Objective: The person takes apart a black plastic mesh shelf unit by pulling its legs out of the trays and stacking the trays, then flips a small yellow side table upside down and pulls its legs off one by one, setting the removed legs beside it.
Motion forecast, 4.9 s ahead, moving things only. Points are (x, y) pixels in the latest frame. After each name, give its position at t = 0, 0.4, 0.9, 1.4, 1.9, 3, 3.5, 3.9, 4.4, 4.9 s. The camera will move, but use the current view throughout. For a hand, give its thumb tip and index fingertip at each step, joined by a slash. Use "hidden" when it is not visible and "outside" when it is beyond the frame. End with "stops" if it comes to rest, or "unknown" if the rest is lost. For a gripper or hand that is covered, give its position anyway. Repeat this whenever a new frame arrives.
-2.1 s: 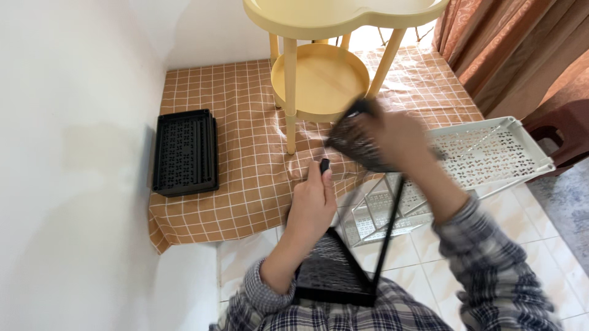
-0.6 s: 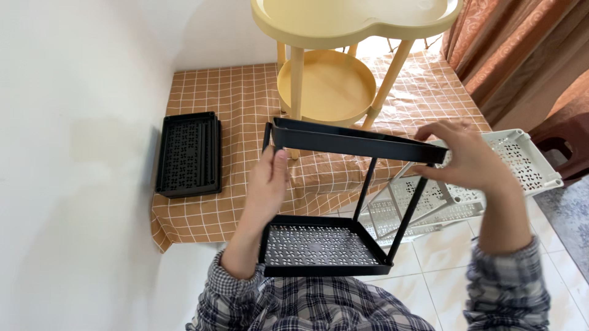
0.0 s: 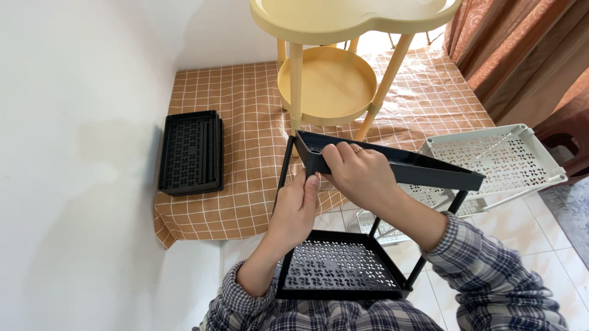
black mesh tray: (396, 165) (358, 154) (387, 164) (391, 150) (426, 103) (263, 155) (204, 117) (187, 137) (192, 143) (185, 136)
black mesh tray: (337, 267) (334, 261) (350, 269) (362, 271) (341, 255) (238, 247) (221, 239) (208, 237) (204, 240) (201, 241)
black plastic tube leg: (434, 241) (414, 208) (437, 223) (461, 221) (427, 216) (297, 216) (279, 212) (268, 227) (258, 237) (262, 234)
black plastic tube leg: (294, 234) (314, 243) (314, 253) (320, 248) (315, 230) (198, 237) (184, 249) (183, 263) stops
black plastic tube leg: (285, 170) (270, 192) (282, 199) (288, 197) (293, 180) (168, 196) (164, 203) (166, 207) (176, 208) (175, 202)
black plastic tube leg: (375, 224) (353, 202) (374, 222) (390, 213) (378, 187) hidden (246, 189) (253, 174) (252, 188) (253, 185)
left hand: (314, 176)/(318, 187) (329, 190)/(333, 209) (329, 198)/(331, 212) (329, 194)/(333, 215) (336, 193)/(340, 193) (196, 220)/(209, 239) (174, 235)/(189, 258) (175, 249)/(186, 272) (179, 253)/(189, 272) (180, 248)/(192, 264)
right hand: (322, 173)/(333, 157) (334, 179)/(348, 168) (336, 190)/(348, 179) (342, 179)/(348, 166) (394, 113)/(432, 106) (327, 192)/(326, 165) (252, 180)/(244, 168) (232, 179)/(219, 175) (230, 184)/(225, 180) (223, 188)/(219, 178)

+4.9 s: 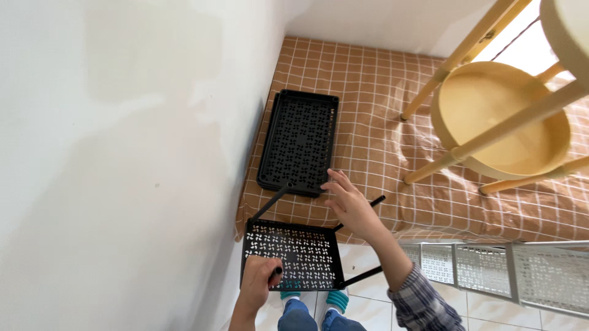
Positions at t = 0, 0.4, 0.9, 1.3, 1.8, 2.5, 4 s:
black mesh tray: (292, 257) (319, 273) (357, 232) (376, 209) (391, 210) (397, 256) (407, 241)
black plastic tube leg: (364, 275) (412, 273) (492, 179) (471, 112) (469, 63) (475, 101) (527, 113)
black plastic tube leg: (274, 274) (295, 253) (283, 210) (259, 159) (264, 136) (271, 201) (308, 145)
black plastic tube leg: (271, 202) (281, 189) (279, 111) (308, 143) (319, 127) (339, 229) (371, 154)
black plastic tube leg: (364, 211) (387, 210) (453, 135) (467, 92) (477, 61) hidden (543, 123)
left hand: (272, 260)/(277, 278) (289, 229)/(302, 257) (252, 151)/(281, 191) (260, 95)/(241, 79) (467, 177)/(525, 152) (545, 198)/(481, 185) (519, 236)/(536, 222)
right hand: (327, 202)/(324, 189) (414, 220)/(413, 198) (430, 217)/(421, 207) (463, 200)/(453, 192) (483, 180)/(479, 166) (543, 240)/(503, 219) (537, 253)/(519, 239)

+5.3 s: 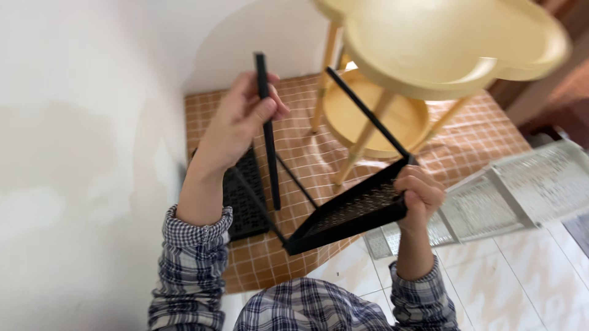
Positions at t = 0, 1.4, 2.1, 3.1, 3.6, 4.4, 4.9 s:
black mesh tray: (352, 210) (317, 164) (294, 172) (272, 214) (295, 236) (311, 231) (321, 227)
black plastic tube leg: (269, 133) (201, 168) (150, 211) stops
black plastic tube leg: (258, 202) (232, 130) (194, 122) (164, 108) (236, 111) (252, 97) (274, 114)
black plastic tube leg: (294, 179) (267, 113) (236, 99) (239, 81) (293, 101) (306, 91) (354, 90)
black plastic tube leg: (368, 114) (356, 118) (344, 76) (389, 128) (413, 198) (421, 193) (451, 223)
left hand: (276, 102)/(278, 81) (220, 183)/(210, 174) (222, 172)/(241, 168) (188, 179)/(186, 166) (225, 183)/(220, 169) (238, 174)/(234, 164) (264, 184)/(260, 171)
right hand: (407, 191)/(399, 188) (349, 172)/(348, 173) (340, 184)/(335, 184) (180, 161)/(164, 151) (210, 176)/(223, 162) (244, 114)/(254, 93) (251, 125)/(271, 145)

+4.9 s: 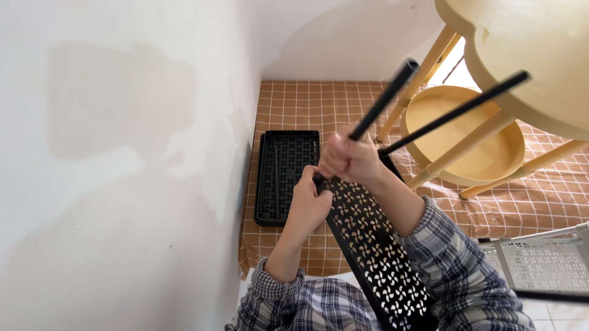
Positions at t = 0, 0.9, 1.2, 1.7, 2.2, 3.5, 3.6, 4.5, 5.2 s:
black mesh tray: (377, 250) (337, 244) (327, 241) (305, 245) (306, 241) (283, 261) (280, 258) (293, 274) (286, 267)
black plastic tube leg: (365, 124) (315, 129) (318, 151) (296, 142) (290, 138) (268, 112) (248, 112) (245, 186) (235, 198)
black plastic tube leg: (454, 114) (380, 128) (382, 137) (358, 147) (362, 142) (289, 175) (294, 148) (314, 191) (299, 186)
black plastic tube leg: (548, 296) (453, 263) (432, 273) (399, 272) (403, 271) (394, 278) (383, 285) (376, 270) (364, 257)
left hand: (326, 190)/(325, 176) (292, 183)/(290, 175) (289, 193)/(284, 187) (273, 188)/(270, 183) (272, 193)/(269, 186) (237, 227)/(238, 220) (230, 219)/(229, 212) (265, 246)/(262, 236) (252, 244)/(248, 235)
right hand: (340, 131)/(351, 154) (292, 136)/(300, 154) (288, 154)/(293, 177) (269, 145)/(273, 170) (262, 158)/(280, 170) (244, 110)/(262, 133) (230, 110)/(245, 130) (245, 196)/(252, 193) (236, 205)/(241, 198)

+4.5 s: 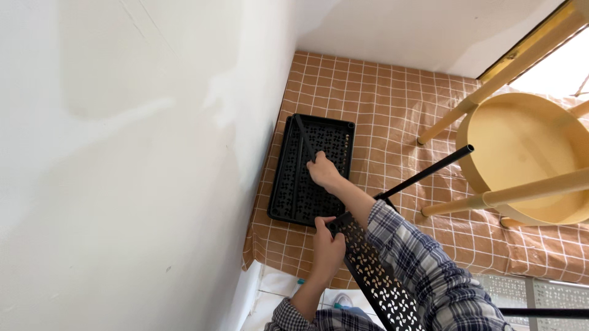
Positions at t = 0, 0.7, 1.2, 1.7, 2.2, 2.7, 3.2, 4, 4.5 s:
black mesh tray: (379, 280) (373, 270) (368, 238) (406, 281) (416, 310) (401, 306) (397, 299) (419, 285) (432, 296)
black plastic tube leg: (309, 149) (302, 162) stops
black plastic tube leg: (427, 172) (409, 161) (395, 107) (458, 154) (502, 221) (449, 186) (454, 187) (461, 158) (463, 157)
black plastic tube leg: (543, 313) (526, 288) (573, 271) outside outside outside outside outside outside
left hand: (340, 233)/(335, 219) (325, 228)/(318, 215) (297, 216)/(289, 197) (341, 211)/(345, 192) (382, 229)/(403, 216) (373, 232)/(389, 207) (377, 228)/(398, 205) (380, 209)/(399, 192) (389, 214)/(409, 202)
right hand: (310, 162)/(317, 160) (304, 172)/(310, 164) (408, 158)/(417, 145) (401, 188)/(398, 181) (446, 248)/(471, 206) (437, 178)/(436, 199) (445, 172)/(433, 198) (443, 145)/(431, 183) (432, 152)/(434, 187)

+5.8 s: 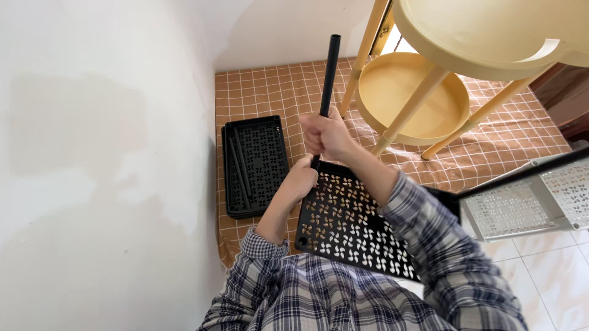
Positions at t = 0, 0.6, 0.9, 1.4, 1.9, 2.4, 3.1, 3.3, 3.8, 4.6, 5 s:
black mesh tray: (368, 222) (366, 236) (367, 212) (367, 227) (332, 227) (306, 230) (300, 206) (306, 198) (330, 222) (355, 264) (334, 268)
black plastic tube leg: (325, 103) (324, 118) (312, 103) (296, 73) (266, 140) (253, 165) (243, 161) stops
black plastic tube leg: (525, 174) (516, 209) (505, 150) (485, 164) (428, 161) (388, 163) (362, 103) (352, 79) (382, 93) (392, 123) (377, 135)
left hand: (313, 176)/(322, 165) (311, 187)/(322, 174) (306, 178)/(305, 160) (307, 194)/(314, 183) (289, 205)/(292, 194) (261, 221)/(265, 206) (239, 215)/(238, 196) (238, 219)/(236, 196) (256, 209)/(246, 191) (375, 183)/(375, 175) (357, 192)/(356, 192)
right hand: (303, 116)/(324, 130) (306, 142)/(328, 146) (292, 110)/(307, 131) (284, 91)/(299, 97) (255, 152)/(262, 147) (247, 176)/(258, 159) (319, 156)/(317, 153) (356, 155)/(365, 135) (383, 174)/(376, 157) (397, 165)/(386, 154) (357, 157)/(375, 174)

